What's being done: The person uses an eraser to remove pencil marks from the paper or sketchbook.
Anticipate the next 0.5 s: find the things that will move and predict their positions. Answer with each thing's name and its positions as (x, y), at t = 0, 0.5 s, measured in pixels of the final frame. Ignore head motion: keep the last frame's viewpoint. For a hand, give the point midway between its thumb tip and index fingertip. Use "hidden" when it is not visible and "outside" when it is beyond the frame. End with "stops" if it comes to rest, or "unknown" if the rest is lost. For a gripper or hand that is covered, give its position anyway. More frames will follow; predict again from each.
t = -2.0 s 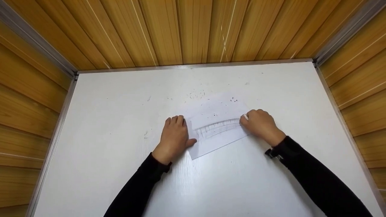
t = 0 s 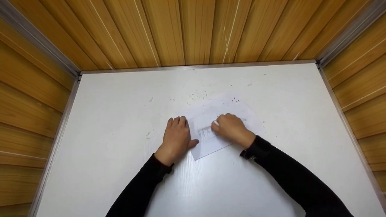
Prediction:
small white eraser: (217, 123) (242, 116)
right hand: (221, 129) (244, 123)

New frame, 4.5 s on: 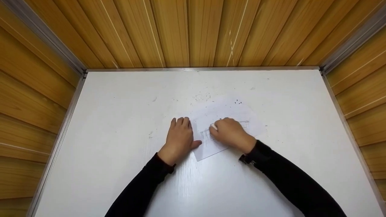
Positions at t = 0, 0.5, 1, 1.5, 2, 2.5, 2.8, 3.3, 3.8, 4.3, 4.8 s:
small white eraser: (214, 127) (224, 122) (237, 120) (208, 129) (213, 128) (229, 126) (208, 130) (240, 120) (218, 127) (223, 123) (225, 125)
left hand: (197, 136) (196, 135) (196, 133) (191, 129) (194, 134) (203, 140) (205, 144) stops
right hand: (218, 133) (229, 129) (241, 126) (214, 135) (219, 134) (233, 132) (212, 136) (243, 126) (221, 133) (227, 130) (229, 130)

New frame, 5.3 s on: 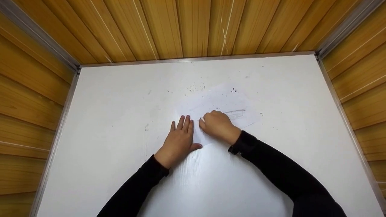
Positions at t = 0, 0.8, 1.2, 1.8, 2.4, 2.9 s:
small white eraser: (203, 119) (213, 119) (203, 121) (236, 107) (203, 120) (244, 107)
right hand: (209, 125) (218, 125) (209, 125) (239, 114) (208, 125) (250, 114)

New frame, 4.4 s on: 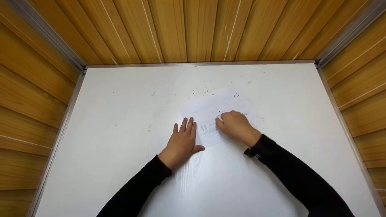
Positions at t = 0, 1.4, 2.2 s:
small white eraser: (220, 118) (203, 126) (242, 111)
right hand: (224, 124) (209, 132) (245, 118)

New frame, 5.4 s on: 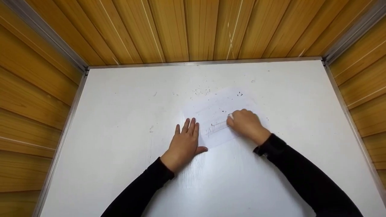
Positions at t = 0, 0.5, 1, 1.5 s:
small white eraser: (231, 116) (241, 113) (211, 125) (257, 110)
right hand: (235, 122) (245, 120) (218, 131) (262, 117)

